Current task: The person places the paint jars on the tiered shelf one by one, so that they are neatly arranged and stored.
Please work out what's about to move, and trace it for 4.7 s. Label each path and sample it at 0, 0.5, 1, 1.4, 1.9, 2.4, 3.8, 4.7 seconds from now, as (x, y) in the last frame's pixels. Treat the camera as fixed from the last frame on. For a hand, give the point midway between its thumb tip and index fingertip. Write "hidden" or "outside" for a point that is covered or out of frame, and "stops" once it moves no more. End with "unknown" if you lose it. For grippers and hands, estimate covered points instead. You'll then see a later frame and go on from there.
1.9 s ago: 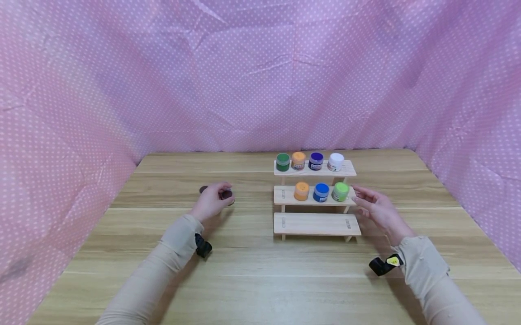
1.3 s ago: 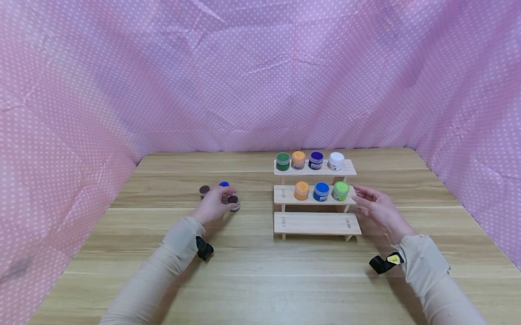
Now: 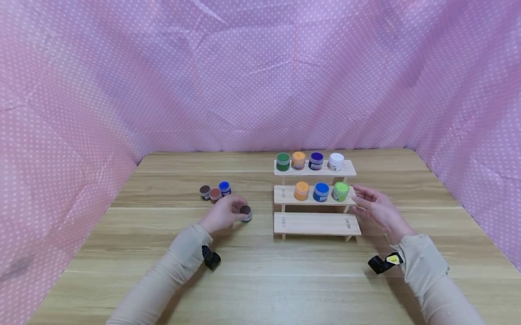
dark brown paint jar: (246, 213) (250, 216) (252, 217) (252, 217) (253, 209) (255, 203) (277, 192) (282, 191)
left hand: (245, 212) (249, 216) (251, 218) (252, 218) (253, 209) (254, 202) (277, 189) (284, 189)

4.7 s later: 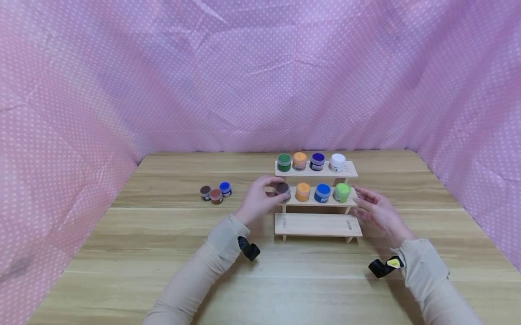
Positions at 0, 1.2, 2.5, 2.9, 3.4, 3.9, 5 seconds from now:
left hand: (285, 190) (288, 190) (270, 199) (260, 202) (242, 202) (227, 201) (213, 197)

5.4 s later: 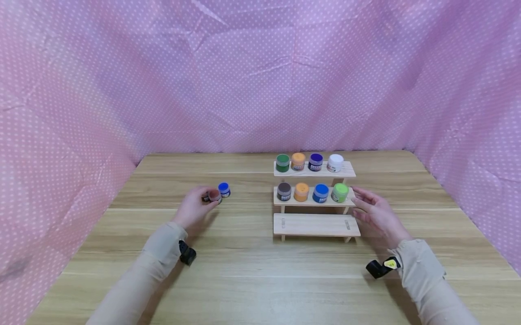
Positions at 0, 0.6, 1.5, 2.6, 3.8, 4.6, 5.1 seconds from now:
reddish-brown paint jar: (215, 196) (215, 196) (220, 207) (222, 211) (223, 212) (237, 205) (253, 205)
left hand: (214, 199) (216, 196) (219, 206) (221, 212) (224, 212) (235, 205) (252, 206)

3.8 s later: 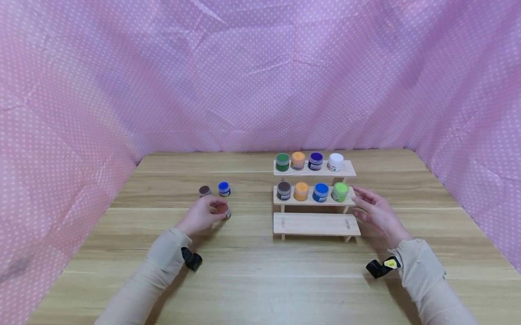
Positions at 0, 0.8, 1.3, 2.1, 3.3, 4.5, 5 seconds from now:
reddish-brown paint jar: (223, 211) (236, 204) (252, 205) (284, 205) (333, 214) (341, 220) (342, 221)
left hand: (224, 211) (235, 205) (251, 206) (285, 206) (337, 214) (345, 221) (347, 222)

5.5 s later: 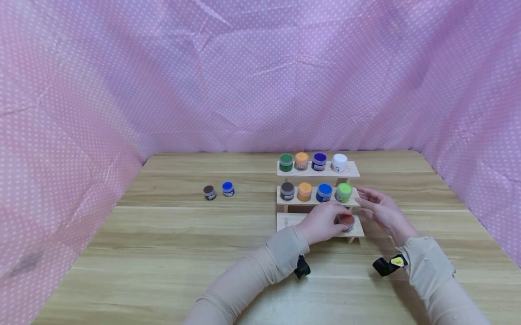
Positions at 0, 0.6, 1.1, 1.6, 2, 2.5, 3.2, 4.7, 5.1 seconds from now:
left hand: (351, 223) (351, 223) (345, 220) (332, 224) (309, 222) (273, 216) (241, 197) (230, 187) (231, 190)

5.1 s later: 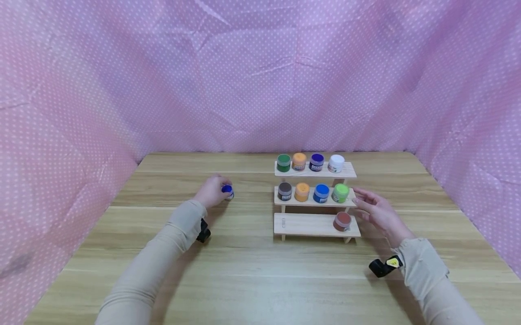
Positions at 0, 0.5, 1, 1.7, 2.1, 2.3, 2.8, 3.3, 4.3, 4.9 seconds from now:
royal blue paint jar: (228, 191) (231, 195) (231, 197) (234, 197) (238, 197) (240, 197) (246, 203) (261, 207) (305, 220) (320, 219)
left hand: (228, 190) (230, 194) (231, 196) (235, 197) (238, 197) (240, 198) (247, 203) (260, 208) (307, 221) (323, 221)

